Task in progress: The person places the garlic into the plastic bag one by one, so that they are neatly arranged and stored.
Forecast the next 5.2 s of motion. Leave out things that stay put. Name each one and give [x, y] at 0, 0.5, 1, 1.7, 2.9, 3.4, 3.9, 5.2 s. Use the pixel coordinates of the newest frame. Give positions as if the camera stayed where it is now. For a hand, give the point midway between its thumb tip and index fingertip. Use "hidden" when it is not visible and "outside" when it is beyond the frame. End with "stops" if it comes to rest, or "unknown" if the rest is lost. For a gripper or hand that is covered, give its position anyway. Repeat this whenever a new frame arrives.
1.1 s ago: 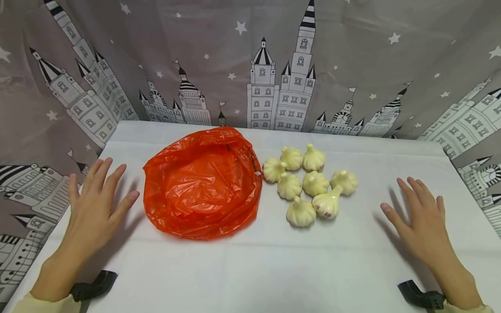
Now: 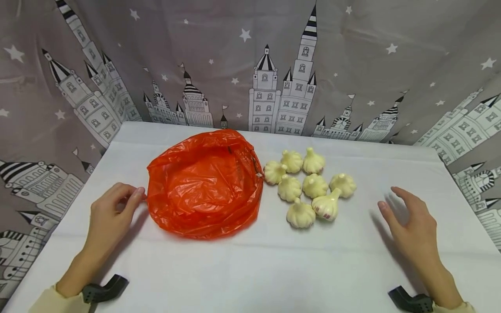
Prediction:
white garlic bulb: [326, 207] [326, 207] [326, 207] [324, 207] [336, 202] [335, 199] [315, 188] [251, 165]
left hand: [135, 193] [140, 198] [140, 201] stops
right hand: [377, 196] [370, 200] [352, 203] [326, 193] [337, 187] [334, 182] [315, 172] [246, 148]

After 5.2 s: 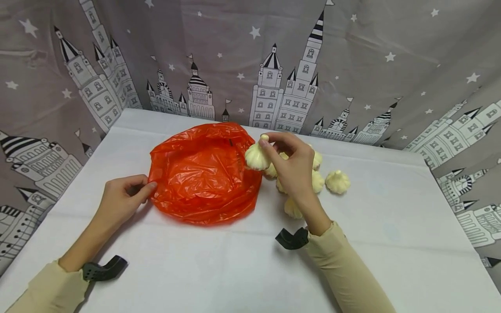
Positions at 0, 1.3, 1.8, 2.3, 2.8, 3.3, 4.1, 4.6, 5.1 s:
white garlic bulb: [258, 156] [224, 140] [213, 134] [204, 141] [200, 149] [200, 154] [197, 152] [202, 154] [201, 151]
right hand: [254, 140] [216, 124] [205, 117] [193, 125] [187, 134] [186, 140] [187, 137] [188, 140] [191, 136]

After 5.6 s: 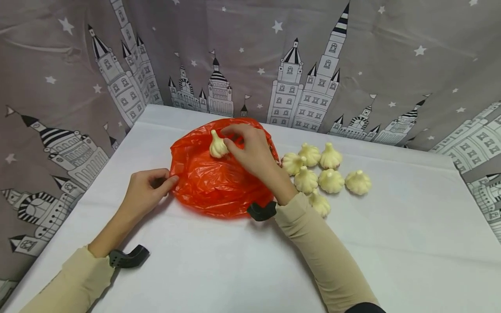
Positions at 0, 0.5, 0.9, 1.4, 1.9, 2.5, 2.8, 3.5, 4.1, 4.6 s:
white garlic bulb: [319, 204] [319, 204] [319, 204] [319, 204] [319, 204] [319, 204] [319, 206] [319, 201] [312, 185] [297, 173]
right hand: [215, 136] [228, 140] [241, 146] [270, 159] [296, 167] [307, 185] [305, 192] [307, 188] [301, 173] [288, 160]

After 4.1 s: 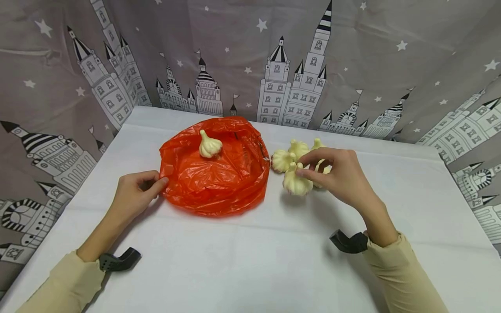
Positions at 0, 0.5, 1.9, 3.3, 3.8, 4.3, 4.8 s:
white garlic bulb: [297, 181] [282, 169] [239, 147] [230, 129] [231, 136] [229, 141] [229, 141]
right hand: [288, 170] [275, 157] [233, 133] [220, 115] [220, 123] [216, 129] [215, 124]

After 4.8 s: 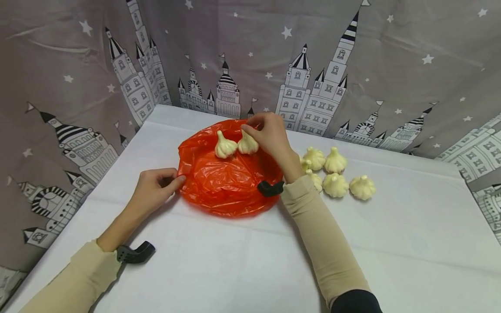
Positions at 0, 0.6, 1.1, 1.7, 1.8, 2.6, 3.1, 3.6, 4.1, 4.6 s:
right hand: [235, 126] [241, 126] [253, 131] [271, 138] [275, 140] [315, 145] [352, 155] [368, 160] [355, 172] [351, 176]

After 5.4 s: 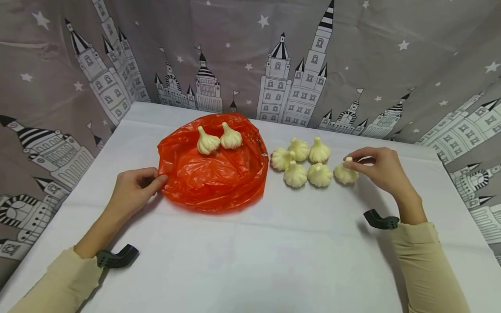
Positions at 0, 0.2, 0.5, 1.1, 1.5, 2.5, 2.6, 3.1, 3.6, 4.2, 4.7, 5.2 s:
white garlic bulb: [346, 172] [347, 169] [348, 167] [352, 164] [351, 162] [353, 158] [350, 157] [339, 150] [323, 147] [304, 139] [282, 135] [258, 133]
right hand: [336, 162] [339, 159] [340, 157] [343, 154] [344, 152] [346, 149] [345, 148] [332, 141] [316, 138] [295, 128] [270, 125] [246, 122]

